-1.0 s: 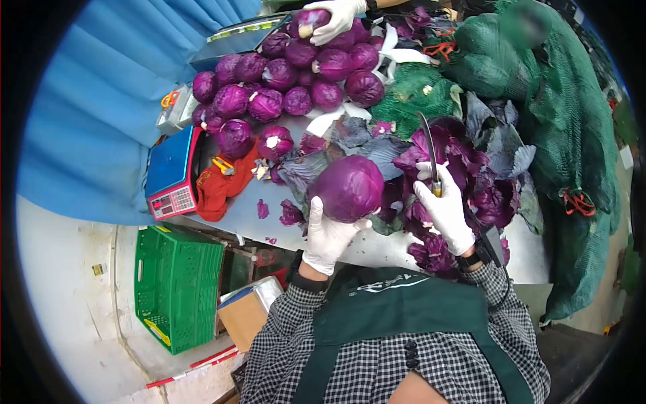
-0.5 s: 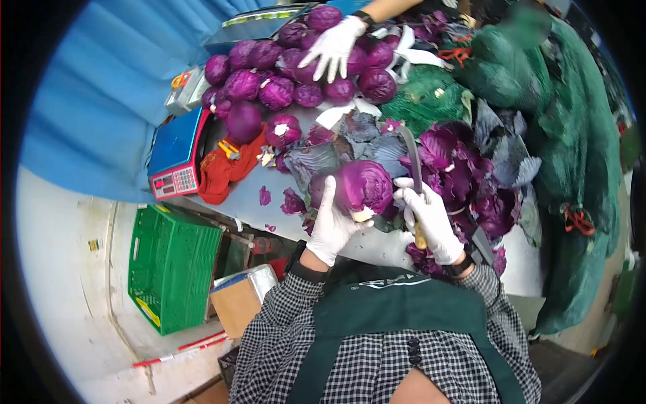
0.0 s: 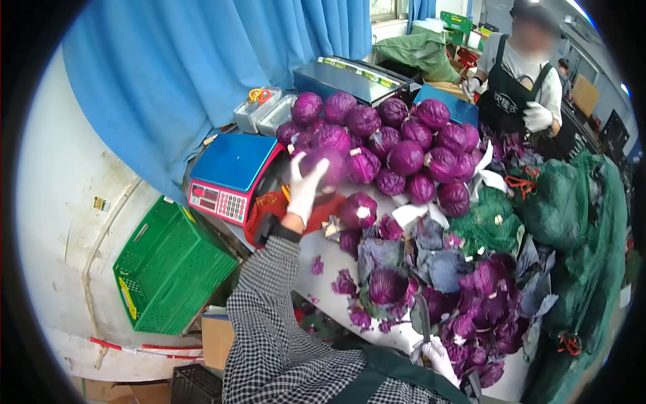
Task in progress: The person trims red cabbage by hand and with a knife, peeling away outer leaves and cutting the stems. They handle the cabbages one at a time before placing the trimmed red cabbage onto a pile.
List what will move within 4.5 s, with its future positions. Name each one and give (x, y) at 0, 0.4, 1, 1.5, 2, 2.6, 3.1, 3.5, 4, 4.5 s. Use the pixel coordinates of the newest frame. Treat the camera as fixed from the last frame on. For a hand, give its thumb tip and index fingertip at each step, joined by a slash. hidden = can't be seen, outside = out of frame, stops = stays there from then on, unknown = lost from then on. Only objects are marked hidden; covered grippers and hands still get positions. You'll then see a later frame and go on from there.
trimmed purple cabbage: (325, 170) (319, 106) (314, 111) stops
curved knife with yellow handle: (423, 325) (428, 315) (522, 325) (527, 375) (529, 361) (536, 358) (448, 306) (433, 304) (487, 285) (443, 312)
cabbage with gray-blue outer leaves: hidden hidden hidden (542, 261) (541, 259) (571, 271) (435, 313) (435, 312) (417, 310) (423, 307)
cupped gray-blue cabbage leaf: hidden hidden hidden hidden hidden hidden (435, 312) (438, 311) (473, 312) (488, 315)
left hand: (323, 163)/(305, 153) (327, 117)/(304, 101) (526, 240)/(531, 229) (539, 273)/(543, 241) (545, 271)/(537, 238) (564, 282)/(569, 245) (432, 333)/(429, 288) (438, 328)/(443, 295) (412, 323)/(412, 288) (424, 320)/(423, 285)
right hand: (424, 344)/(418, 348) (424, 334)/(421, 336) (512, 338)/(506, 332) (517, 382)/(512, 383) (519, 369)/(513, 372) (521, 369)/(520, 365) (441, 327)/(458, 308) (432, 329)/(449, 312) (482, 302)/(494, 297) (446, 331)/(446, 326)

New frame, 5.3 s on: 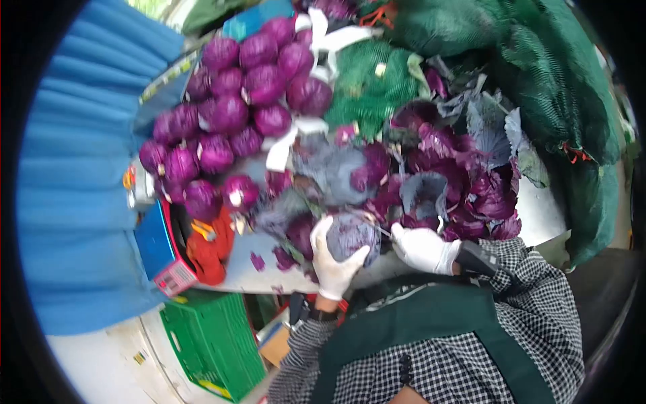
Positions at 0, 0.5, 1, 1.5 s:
curved knife with yellow handle: (378, 227) (377, 219) (381, 229) (420, 181)
cabbage with gray-blue outer leaves: (352, 238) (357, 240) (351, 249) (329, 254)
left hand: (362, 248)/(330, 220) (367, 249)/(329, 222) (363, 264)/(320, 232) (320, 272)/(300, 241)
right hand: (395, 246)/(395, 235) (389, 238)/(393, 230) (394, 245)/(398, 231) (425, 197)/(426, 186)

